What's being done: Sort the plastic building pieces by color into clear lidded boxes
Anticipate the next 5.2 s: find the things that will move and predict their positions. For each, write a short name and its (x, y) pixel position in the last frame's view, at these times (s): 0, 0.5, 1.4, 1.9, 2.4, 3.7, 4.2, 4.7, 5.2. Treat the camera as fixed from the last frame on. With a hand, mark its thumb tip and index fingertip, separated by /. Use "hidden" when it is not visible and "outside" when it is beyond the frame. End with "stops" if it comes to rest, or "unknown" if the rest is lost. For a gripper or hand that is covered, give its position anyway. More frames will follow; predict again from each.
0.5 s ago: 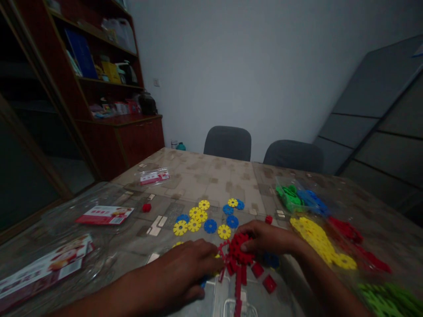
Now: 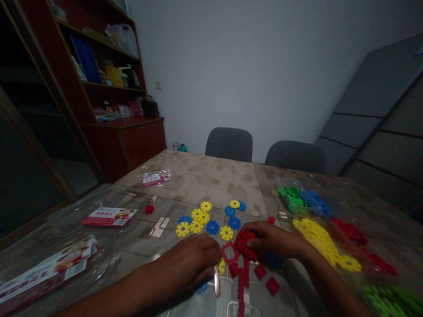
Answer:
red snowflake disc: (246, 244) (259, 252) (250, 242) (242, 254) (246, 246) hidden hidden hidden hidden
red square frame piece: (229, 253) (229, 253) (227, 239) (234, 260) hidden hidden hidden hidden hidden
left hand: (218, 271)/(223, 275) (223, 262)/(231, 255) (224, 246)/(224, 243) (227, 256)/(228, 248) (228, 235)/(224, 233) (226, 231)/(230, 230) (226, 231)/(230, 231) (193, 224)/(201, 214) (179, 240)/(193, 222)
right hand: (250, 247)/(243, 245) (259, 254)/(260, 252) (252, 244)/(249, 238) (243, 242)/(236, 250) (246, 244)/(242, 244) (367, 242)/(358, 237) (362, 234)/(359, 237) (328, 240)/(312, 233) (267, 227)/(264, 219)

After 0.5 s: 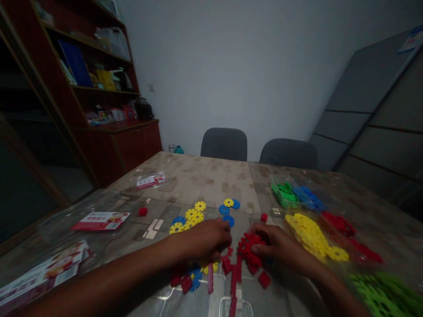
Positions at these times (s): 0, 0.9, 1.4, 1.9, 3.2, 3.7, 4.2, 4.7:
red snowflake disc: (251, 248) (242, 239) (233, 251) (238, 244) hidden hidden hidden hidden
red square frame piece: (228, 253) (221, 238) (227, 258) hidden hidden hidden hidden hidden
left hand: (217, 260)/(225, 254) (218, 245)/(217, 242) (220, 254)/(221, 246) (220, 233)/(216, 231) (218, 229)/(222, 228) (219, 229)/(222, 230) (186, 225)/(194, 214) (174, 242)/(187, 223)
right hand: (251, 251)/(253, 248) (244, 241)/(242, 235) (233, 240)/(228, 248) (237, 241)/(234, 242) (356, 233)/(348, 229) (352, 226)/(348, 229) (316, 233)/(303, 227) (261, 224)/(258, 217)

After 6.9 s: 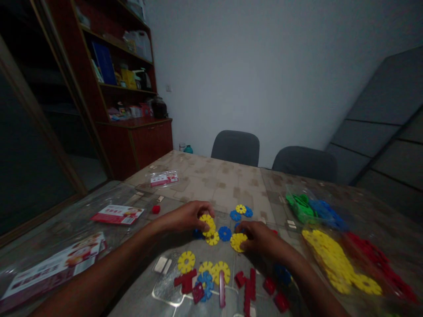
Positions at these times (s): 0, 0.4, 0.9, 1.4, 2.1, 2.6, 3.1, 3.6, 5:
yellow snowflake disc: (239, 240) (242, 241) (246, 238) (240, 235) (316, 256) (354, 268) hidden hidden hidden
yellow snowflake disc: (207, 225) (211, 237) (220, 235) (230, 236) (311, 257) hidden hidden hidden hidden
yellow snowflake disc: (237, 244) (239, 244) (244, 242) (240, 239) (325, 263) hidden hidden hidden hidden
blue snowflake disc: (198, 232) (198, 232) (198, 232) (198, 232) (198, 232) (198, 232) (198, 232) (199, 234) (219, 237)
left hand: (205, 231)/(211, 221) (209, 250)/(212, 235) (217, 240)/(216, 233) (230, 244)/(223, 232) (232, 236)/(227, 232) (221, 227)/(219, 226) (186, 249)/(200, 229) (193, 244)/(202, 232) (219, 251)/(223, 233)
right hand: (245, 248)/(237, 239) (247, 248)/(245, 239) (244, 244)/(245, 239) (236, 241)/(241, 233) (317, 254)/(307, 248) (363, 245)/(357, 244) (270, 280)/(259, 263) (244, 228)/(245, 226) (245, 236)/(245, 228)

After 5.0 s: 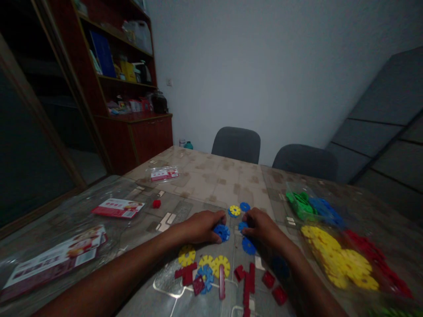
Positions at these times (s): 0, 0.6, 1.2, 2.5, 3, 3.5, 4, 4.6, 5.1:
yellow snowflake disc: (187, 256) (187, 256) (187, 256) (187, 256) (187, 256) (193, 253) (203, 260) (204, 267) (215, 251)
blue snowflake disc: (245, 229) (248, 249) (232, 236) hidden hidden hidden hidden hidden hidden
blue snowflake disc: (219, 232) (215, 233) (224, 241) hidden hidden hidden hidden hidden hidden
left hand: (219, 245)/(223, 228) (215, 242)/(216, 237) (223, 242)/(220, 233) (214, 222)/(214, 222) (174, 255)/(187, 235) (182, 260)/(194, 246) (196, 261)/(209, 255) (199, 273)/(203, 261) (210, 251)/(210, 244)
right hand: (245, 231)/(244, 224) (256, 254)/(247, 242) (235, 243)/(232, 230) (343, 190)/(344, 188) (257, 283)/(247, 263) (226, 271)/(216, 266) (229, 278)/(217, 261) (237, 220)/(234, 210) (235, 220)/(237, 211)

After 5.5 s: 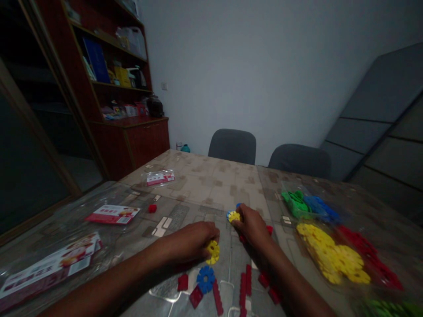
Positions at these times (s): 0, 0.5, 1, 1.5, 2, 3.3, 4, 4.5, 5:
yellow snowflake disc: (212, 252) (211, 257) (215, 252) (245, 254) hidden hidden hidden hidden hidden
yellow snowflake disc: (234, 217) (247, 232) (245, 257) (249, 253) hidden hidden hidden hidden hidden
yellow snowflake disc: hidden hidden hidden hidden (285, 273) (285, 273) (285, 273) (273, 273) (295, 255)
blue snowflake disc: (277, 266) (277, 266) (277, 266) (277, 266) (277, 266) (276, 266) (273, 249) (260, 250) (260, 250)
left hand: (205, 260)/(211, 251) (207, 264)/(218, 254) (210, 259)/(213, 248) (229, 263)/(230, 252) (225, 245)/(226, 244) (192, 261)/(203, 242) (168, 286)/(194, 258) (177, 281)/(194, 265) (188, 275)/(203, 265)
right hand: (235, 223)/(236, 215) (247, 235)/(252, 233) (240, 258)/(247, 260) (246, 258)/(246, 250) (338, 230)/(329, 223) (290, 285)/(271, 259) (272, 257)/(263, 243) (266, 258)/(258, 230) (288, 242)/(275, 228)

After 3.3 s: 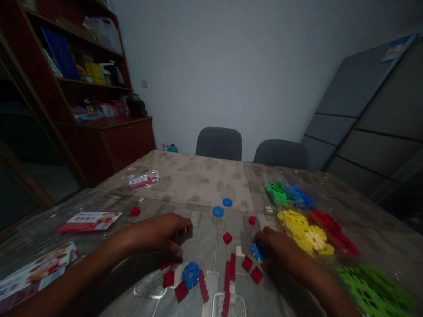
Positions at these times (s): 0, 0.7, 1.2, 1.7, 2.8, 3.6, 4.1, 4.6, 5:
red toothed bar: (203, 285) (203, 285) (203, 285) (203, 285) (203, 285) (203, 285) (206, 295) hidden hidden
red toothed bar: (233, 267) (233, 267) (233, 267) (233, 267) (233, 267) (233, 267) (233, 267) (231, 267) (245, 244)
small red block: (247, 263) (247, 263) (247, 263) (247, 263) (247, 263) (247, 263) (247, 256) (247, 248) (247, 243)
yellow snowflake disc: (257, 253) (257, 253) (247, 255) (265, 236) hidden hidden hidden hidden hidden
blue snowflake disc: (257, 251) (253, 236) (241, 238) stops
blue snowflake disc: (191, 274) (191, 274) (191, 274) (191, 274) (194, 252) (188, 257) (188, 259) stops
left hand: (178, 257)/(189, 238) (154, 284)/(181, 255) (163, 278)/(180, 261) (174, 271)/(189, 260) (191, 253)/(191, 257) (184, 259)/(189, 259) (207, 304)/(210, 296) outside/(218, 310) outside/(217, 314)
right hand: (271, 266)/(254, 246) (255, 244)/(248, 232) (249, 246)/(242, 222) (268, 229)/(257, 217) (244, 245)/(239, 235) (247, 243)/(241, 236) (237, 247)/(228, 246) (237, 278)/(229, 267) (243, 252)/(241, 245)

